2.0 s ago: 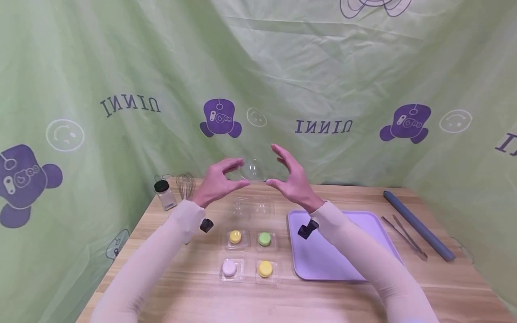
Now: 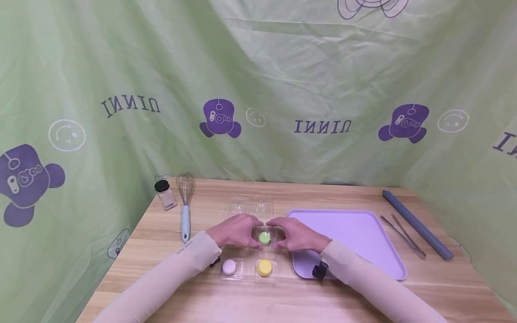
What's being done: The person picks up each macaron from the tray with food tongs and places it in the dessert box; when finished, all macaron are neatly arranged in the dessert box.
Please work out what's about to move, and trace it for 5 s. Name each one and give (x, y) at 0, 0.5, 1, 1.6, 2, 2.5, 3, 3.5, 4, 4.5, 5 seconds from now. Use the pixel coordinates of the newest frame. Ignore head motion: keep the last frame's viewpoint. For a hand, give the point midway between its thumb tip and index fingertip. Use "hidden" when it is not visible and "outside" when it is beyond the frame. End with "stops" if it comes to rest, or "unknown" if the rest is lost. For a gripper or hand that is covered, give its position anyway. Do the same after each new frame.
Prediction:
left hand: (263, 239) (263, 243) (264, 243) (263, 241) (260, 233) (230, 178) (216, 172) (225, 193) (231, 203) stops
right hand: (271, 238) (271, 239) (270, 239) (271, 238) (274, 233) (284, 181) (267, 166) (244, 196) (242, 206) stops

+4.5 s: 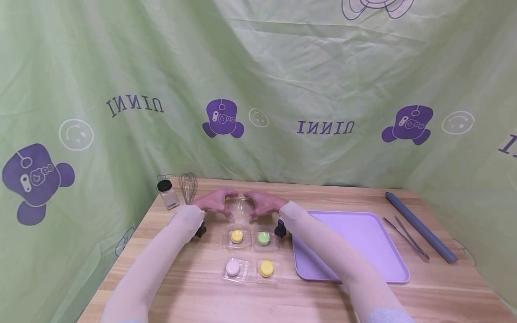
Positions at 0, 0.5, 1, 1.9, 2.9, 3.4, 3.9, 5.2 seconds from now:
clear plastic dome lid: (240, 207) (241, 205) (241, 195) (253, 174) (242, 192) (240, 191) (242, 221) (234, 267)
left hand: (235, 207) (235, 204) (238, 194) (230, 178) (235, 190) (233, 190) (235, 221) (232, 267)
right hand: (245, 208) (244, 204) (245, 193) (254, 174) (247, 191) (252, 181) (253, 212) (240, 268)

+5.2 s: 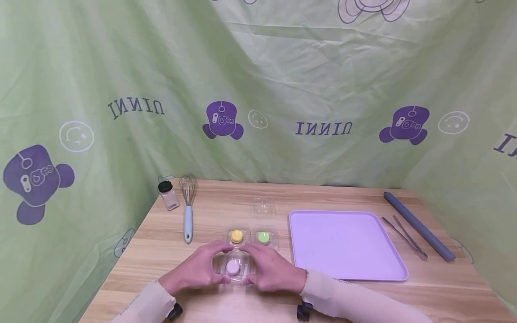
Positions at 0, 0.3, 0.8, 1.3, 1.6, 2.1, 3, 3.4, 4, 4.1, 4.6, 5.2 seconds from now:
left hand: (232, 266) (231, 267) (231, 271) (230, 271) (231, 271) (223, 259) (226, 148) (246, 171) (259, 200) stops
right hand: (241, 267) (241, 268) (241, 271) (240, 270) (240, 269) (238, 251) (273, 159) (282, 173) (273, 202) (272, 203) stops

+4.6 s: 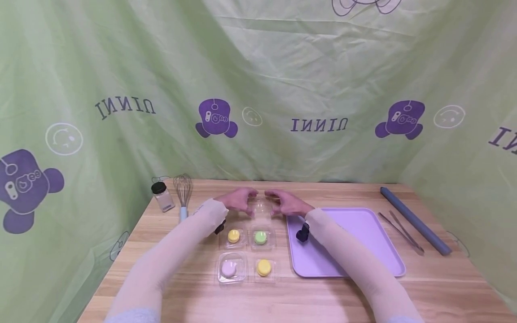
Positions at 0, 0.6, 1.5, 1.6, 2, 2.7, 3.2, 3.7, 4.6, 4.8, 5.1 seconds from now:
clear plastic dome lid: (262, 206) (261, 203) (265, 184) (264, 183) (259, 185) (256, 191) (257, 185) (258, 201) (264, 250) (264, 260) (264, 263)
left hand: (256, 205) (256, 202) (253, 182) (252, 179) (251, 183) (253, 190) (249, 184) (252, 202) (259, 250) (260, 260) (260, 263)
right hand: (267, 205) (266, 203) (270, 184) (271, 181) (268, 184) (267, 190) (265, 186) (266, 199) (270, 250) (270, 261) (270, 263)

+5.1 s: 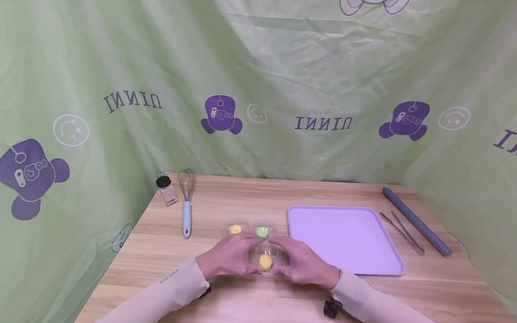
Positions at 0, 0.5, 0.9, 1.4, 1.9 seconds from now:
left hand: (262, 258) (262, 264) (262, 270) (261, 271) unknown
right hand: (271, 258) (271, 263) (272, 269) (271, 267) unknown

